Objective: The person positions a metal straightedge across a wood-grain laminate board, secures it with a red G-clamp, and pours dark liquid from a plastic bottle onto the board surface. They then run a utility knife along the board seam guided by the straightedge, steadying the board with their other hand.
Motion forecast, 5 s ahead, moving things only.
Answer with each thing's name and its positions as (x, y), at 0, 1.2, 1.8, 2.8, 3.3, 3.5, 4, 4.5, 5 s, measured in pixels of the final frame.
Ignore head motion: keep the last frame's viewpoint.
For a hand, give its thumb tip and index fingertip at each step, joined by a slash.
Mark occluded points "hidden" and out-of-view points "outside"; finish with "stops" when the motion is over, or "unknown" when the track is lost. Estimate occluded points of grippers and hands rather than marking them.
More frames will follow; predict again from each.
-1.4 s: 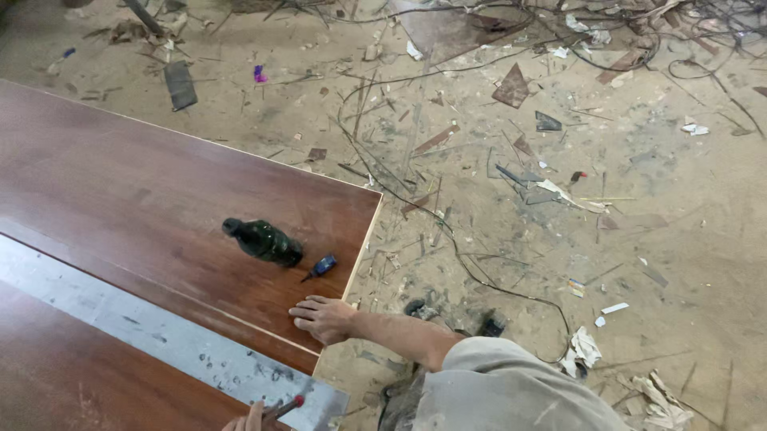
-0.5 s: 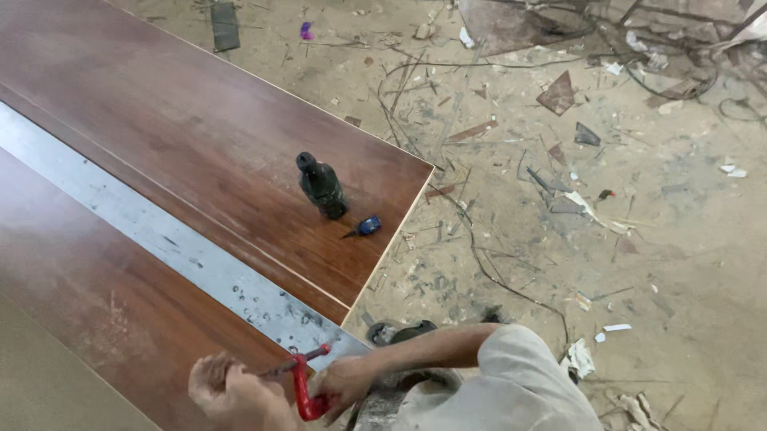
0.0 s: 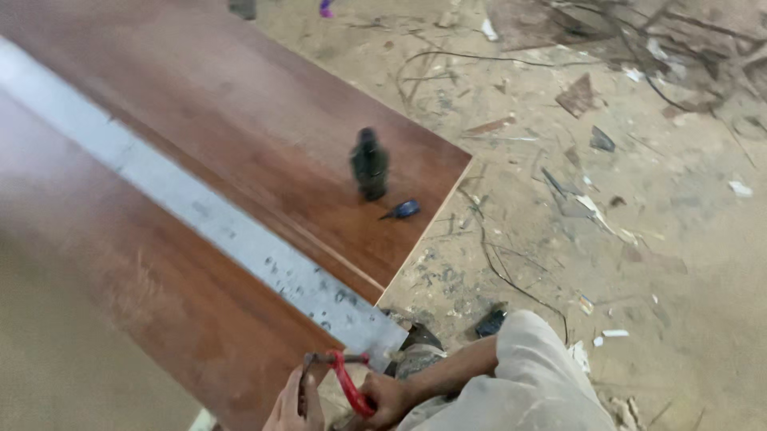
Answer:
red G-clamp: (349, 385) (234, 360) hidden hidden hidden hidden hidden hidden hidden
left hand: (308, 375)/(296, 364) outside (84, 412)/(92, 422) outside outside outside outside outside outside
right hand: (361, 424)/(377, 409) (130, 334)/(144, 321) (48, 285)/(62, 278) outside outside outside outside outside outside

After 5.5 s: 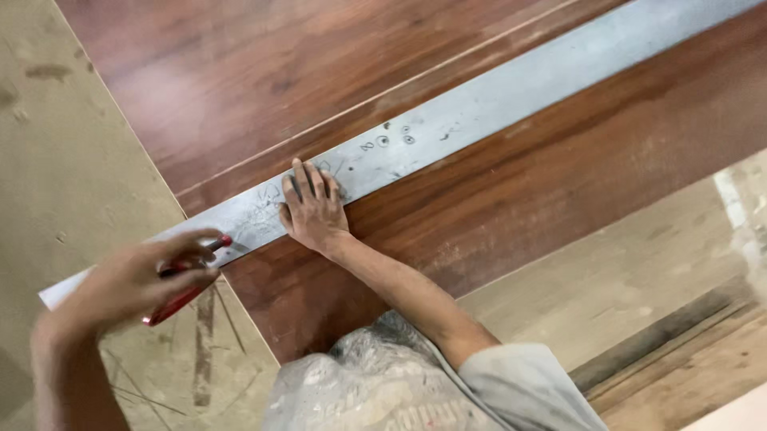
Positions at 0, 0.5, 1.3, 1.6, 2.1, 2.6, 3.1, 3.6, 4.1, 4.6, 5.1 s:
red G-clamp: (182, 287) (188, 280) (172, 268) (165, 262) (161, 265) (165, 257) (161, 240) (172, 256) (199, 254) (232, 356) (143, 407)
left hand: (220, 266)/(211, 214) (51, 263)/(17, 261) (163, 242)/(67, 248) (149, 239)/(44, 241) (80, 251)/(59, 243) (119, 218)/(99, 208) (154, 209)/(133, 198) (163, 238)/(142, 221) (202, 246)/(194, 226) (197, 286)/(190, 264) (160, 369)/(152, 353)
right hand: (282, 203)/(288, 174) (275, 194)/(281, 169) (271, 184)/(278, 158) (269, 189)/(274, 171) (265, 183)/(271, 162) (266, 180)/(272, 158) (267, 179)/(274, 159) (274, 177)/(281, 160) (297, 177)/(301, 161) (308, 175)/(311, 155) (305, 231)/(313, 216)

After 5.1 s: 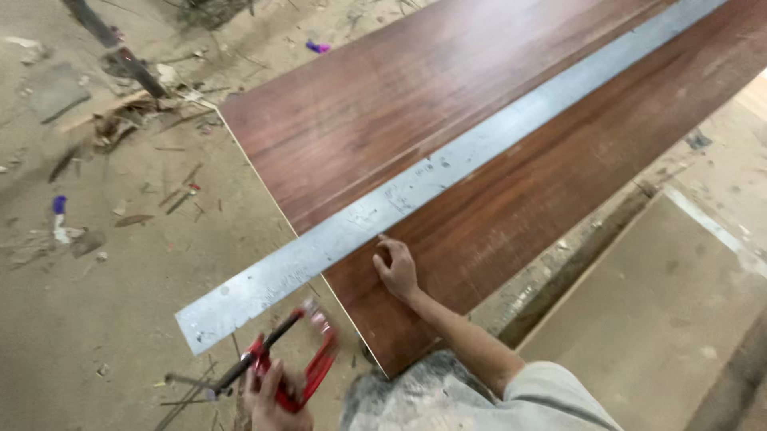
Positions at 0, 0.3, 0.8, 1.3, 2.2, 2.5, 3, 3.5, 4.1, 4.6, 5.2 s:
red G-clamp: (288, 362) (392, 300) (408, 300) (431, 285) (431, 285) (431, 285) (431, 285) hidden hidden hidden hidden
long metal straightedge: (491, 138) (491, 138) (491, 138) (485, 146) (505, 159) (491, 166) (430, 196) stops
left hand: (282, 361)/(272, 349) (354, 305)/(353, 315) (372, 315)/(365, 307) (386, 221)/(357, 202) (394, 221)/(384, 212) (390, 216)/(372, 203) (531, 104)/(507, 88) (607, 57)/(591, 42) (650, 25)/(634, 15) (687, 4)/outside outside
right hand: (376, 255)/(380, 242) (469, 263)/(470, 258) (492, 271)/(494, 265) (488, 132)/(495, 112) (502, 145)/(507, 132) (512, 168)/(518, 151) (708, 195)/(710, 190) (758, 194)/(758, 196) (765, 180)/(760, 187) outside outside

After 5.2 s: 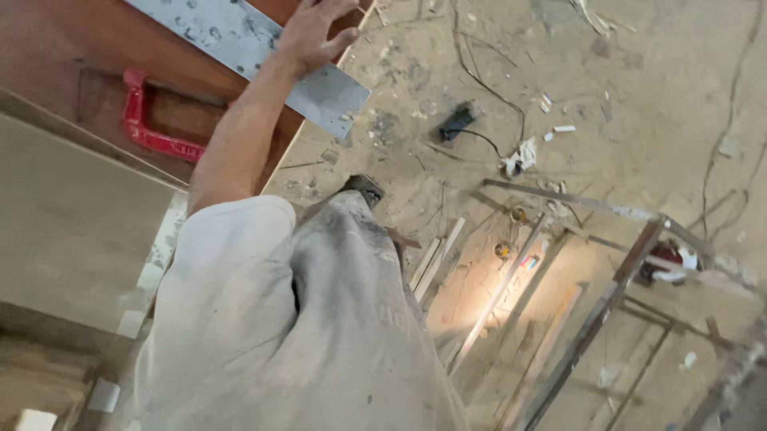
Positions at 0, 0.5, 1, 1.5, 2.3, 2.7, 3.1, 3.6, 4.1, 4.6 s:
left hand: (357, 39)/(355, 6) (354, 24)/outside (347, 17)/outside outside outside outside outside outside outside outside
right hand: (423, 290)/(419, 290) (494, 188)/(488, 187) (534, 81)/(530, 82) outside outside outside outside outside outside outside

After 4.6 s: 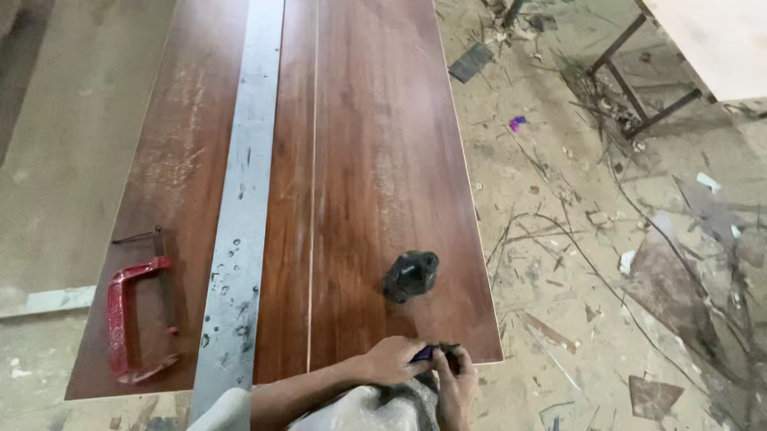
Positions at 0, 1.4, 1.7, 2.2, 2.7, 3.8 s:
dark green plastic bottle: (411, 277) (411, 277) (411, 277) (411, 277) (411, 277) (449, 303)
small blue squeeze bottle: (423, 353) (410, 356) (409, 360) (412, 358) (394, 351) (384, 279)
small black nozzle cap: (448, 351) (430, 352) (436, 360) (437, 355) (432, 337) hidden
left hand: (432, 364)/(429, 353) (416, 365)/(422, 345) (414, 370)/(422, 346) (419, 365)/(423, 345) (390, 358)/(391, 340) (391, 283)/(388, 264)
right hand: (438, 353)/(438, 346) (426, 362)/(438, 339) (419, 358)/(437, 341) (425, 359)/(438, 345) (428, 334)/(439, 329) (423, 315)/(467, 287)

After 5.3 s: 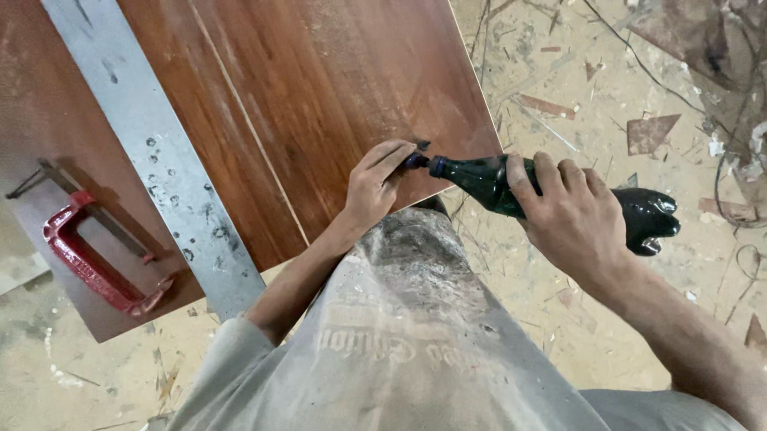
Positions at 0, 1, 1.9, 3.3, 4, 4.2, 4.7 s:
dark green plastic bottle: (551, 201) (553, 138) (558, 153) (486, 73) (429, 79) (425, 84) (425, 84)
small blue squeeze bottle: (411, 162) (391, 132) (398, 140) (348, 91) (308, 128) (324, 135) (352, 146)
left hand: (399, 166)/(411, 145) (401, 134)/(394, 114) (398, 145)/(397, 123) (362, 100)/(352, 78) (319, 136)/(308, 118) (331, 143)/(323, 126) (360, 156)/(356, 137)
right hand: (531, 205)/(515, 157) (509, 156)/(497, 96) (533, 155)/(504, 112) (464, 103)/(503, 34) (405, 111)/(452, 53) (439, 126)/(464, 101) (414, 160)/(424, 149)

